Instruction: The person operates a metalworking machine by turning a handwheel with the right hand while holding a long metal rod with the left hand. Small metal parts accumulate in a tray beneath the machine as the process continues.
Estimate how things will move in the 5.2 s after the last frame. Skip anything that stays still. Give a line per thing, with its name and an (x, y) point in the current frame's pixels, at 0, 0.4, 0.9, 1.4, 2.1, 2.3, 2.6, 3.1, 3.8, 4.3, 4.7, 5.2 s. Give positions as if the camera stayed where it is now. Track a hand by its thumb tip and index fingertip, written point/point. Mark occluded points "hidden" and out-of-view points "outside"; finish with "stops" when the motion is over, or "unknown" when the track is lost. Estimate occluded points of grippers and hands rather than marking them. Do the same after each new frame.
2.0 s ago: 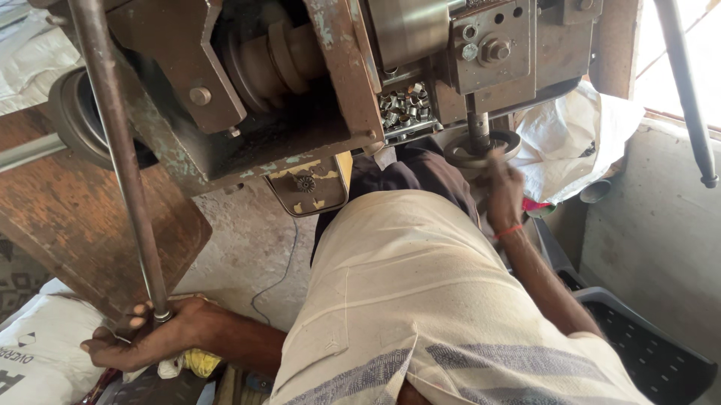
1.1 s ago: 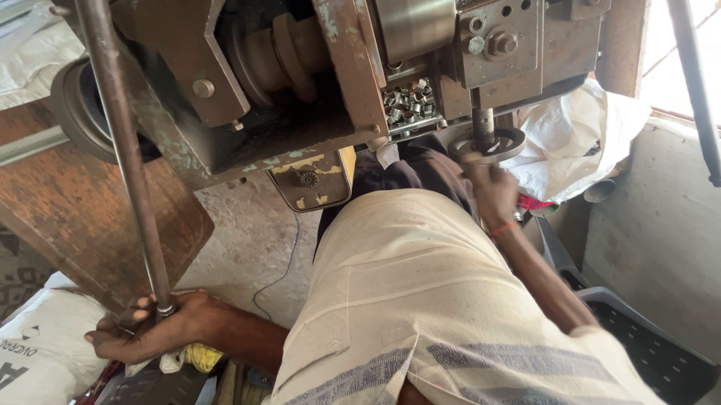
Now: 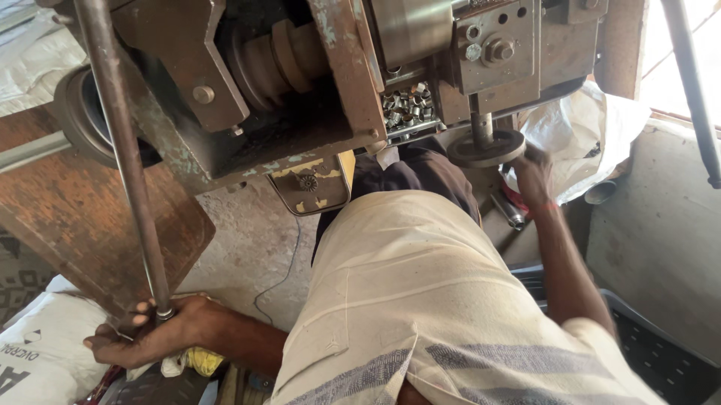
left hand: (92, 349)/(98, 321) (93, 348)/(105, 321) (94, 349)/(106, 320) (95, 345)/(110, 320) (110, 344)/(121, 320) (104, 347)/(119, 322) (92, 350)/(100, 323) (93, 347)/(107, 322) (98, 349)/(109, 322) (95, 348)/(107, 325) (98, 348)/(111, 325) (92, 347)/(100, 322)
right hand: (488, 155)/(483, 148) (512, 151)/(489, 173) (546, 136)/(509, 160) (514, 146)/(496, 168) (477, 159)/(474, 153) (476, 160)/(476, 158) (493, 153)/(486, 146) (536, 143)/(505, 157) (477, 158)/(469, 173) (466, 182)/(465, 180) (466, 172)/(468, 164) (467, 165)/(466, 170)

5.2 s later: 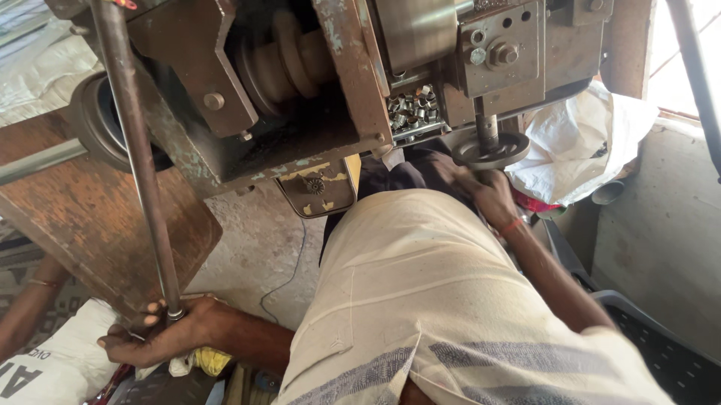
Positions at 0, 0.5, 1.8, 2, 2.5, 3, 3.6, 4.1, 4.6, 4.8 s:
right hand: (472, 164)/(471, 170) (548, 133)/(513, 153) (470, 173)/(464, 169) (494, 159)/(483, 158) (542, 144)/(510, 151) (546, 139)/(513, 165) (483, 175)/(476, 176) (473, 173)/(467, 173) (488, 159)/(475, 168) (546, 137)/(513, 152)

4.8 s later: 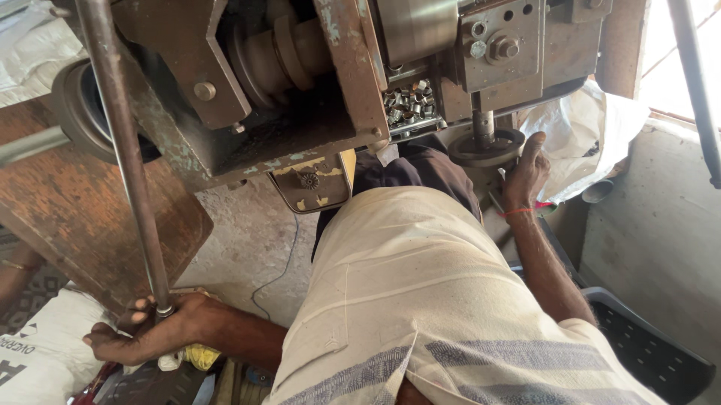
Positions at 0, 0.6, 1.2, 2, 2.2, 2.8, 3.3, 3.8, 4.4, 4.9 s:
left hand: (93, 347)/(98, 320) (96, 343)/(98, 318) (108, 342)/(123, 320) (95, 349)/(92, 321) (94, 345)/(97, 321) (102, 344)/(101, 322) (103, 343)/(111, 318) (96, 345)/(109, 320) (95, 346)/(103, 321) (99, 345)/(102, 318)
right hand: (543, 135)/(510, 150) (471, 156)/(466, 173) (472, 164)/(475, 152) (487, 155)/(476, 166) (545, 135)/(512, 140) (494, 151)/(482, 168) (477, 176)/(470, 175) (471, 170)/(465, 164) (533, 138)/(504, 141) (557, 129)/(519, 160)

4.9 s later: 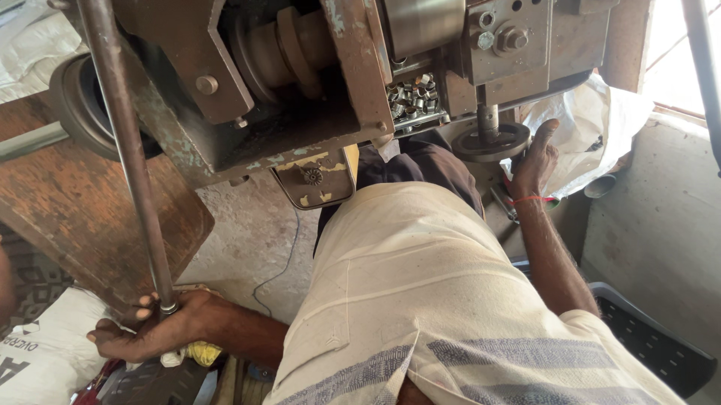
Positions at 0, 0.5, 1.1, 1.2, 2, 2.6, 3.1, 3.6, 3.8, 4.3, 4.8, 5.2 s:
left hand: (98, 343)/(100, 315) (99, 343)/(107, 318) (100, 343)/(116, 319) (96, 343)/(109, 320) (98, 341)/(99, 314) (97, 339)/(100, 313) (104, 338)/(122, 317) (92, 345)/(107, 319) (96, 347)/(106, 319) (98, 341)/(101, 315) (98, 340)/(109, 315) (95, 339)/(111, 316)
right hand: (559, 125)/(520, 156) (498, 145)/(492, 144) (469, 165)/(466, 155) (469, 166)/(464, 158) (550, 126)/(513, 150) (456, 155)/(457, 159) (471, 162)/(471, 154) (499, 146)/(489, 140) (464, 156)/(463, 160) (551, 127)/(512, 152) (490, 146)/(482, 159) (502, 158)/(490, 156)

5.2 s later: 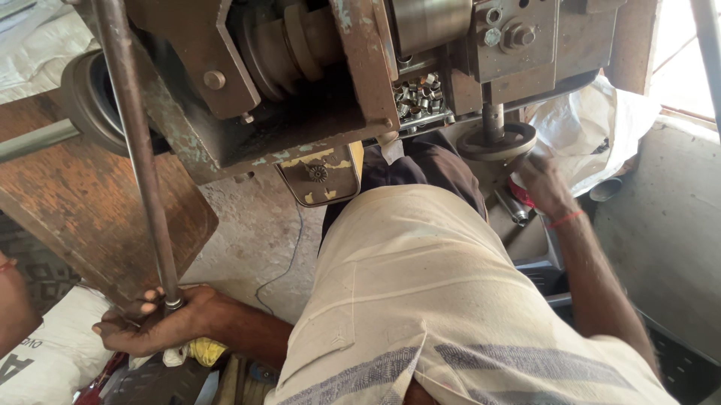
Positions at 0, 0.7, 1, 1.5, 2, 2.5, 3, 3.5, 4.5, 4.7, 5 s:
left hand: (100, 333)/(116, 311) (102, 337)/(124, 317) (101, 336)/(99, 313) (101, 338)/(99, 313) (102, 336)/(113, 311) (104, 334)/(122, 311) (99, 336)/(105, 314) (100, 338)/(107, 316) (101, 336)/(105, 311) (104, 338)/(113, 311) (112, 340)/(121, 312)
right hand: (507, 159)/(495, 156) (489, 160)/(483, 156) (478, 158)/(469, 168) (557, 125)/(519, 156) (472, 150)/(469, 167) (473, 175)/(472, 171) (485, 163)/(478, 155) (534, 140)/(502, 153) (511, 144)/(499, 145) (478, 175)/(469, 166) (486, 154)/(484, 145)

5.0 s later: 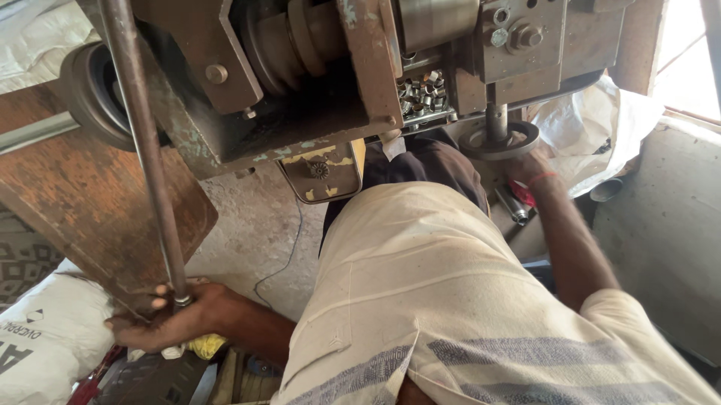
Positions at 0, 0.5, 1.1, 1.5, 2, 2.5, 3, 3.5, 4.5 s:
long metal lever rod: (148, 151) (144, 151) (140, 149) (143, 147) (139, 147) (146, 145) (136, 142) (136, 144) (141, 146)
left hand: (112, 336)/(122, 307) (97, 334)/(107, 311) (99, 333)/(95, 310) (100, 330)/(107, 307) (101, 333)/(114, 309) (98, 332)/(103, 307) (96, 331)/(99, 308) (98, 333)/(96, 307) (106, 330)/(121, 307)
right hand: (489, 154)/(487, 146) (476, 152)/(471, 156) (558, 129)/(519, 156) (508, 146)/(492, 165) (486, 172)/(476, 163) (479, 165)/(479, 158) (521, 147)/(495, 163) (559, 124)/(519, 148) (480, 159)/(484, 149)

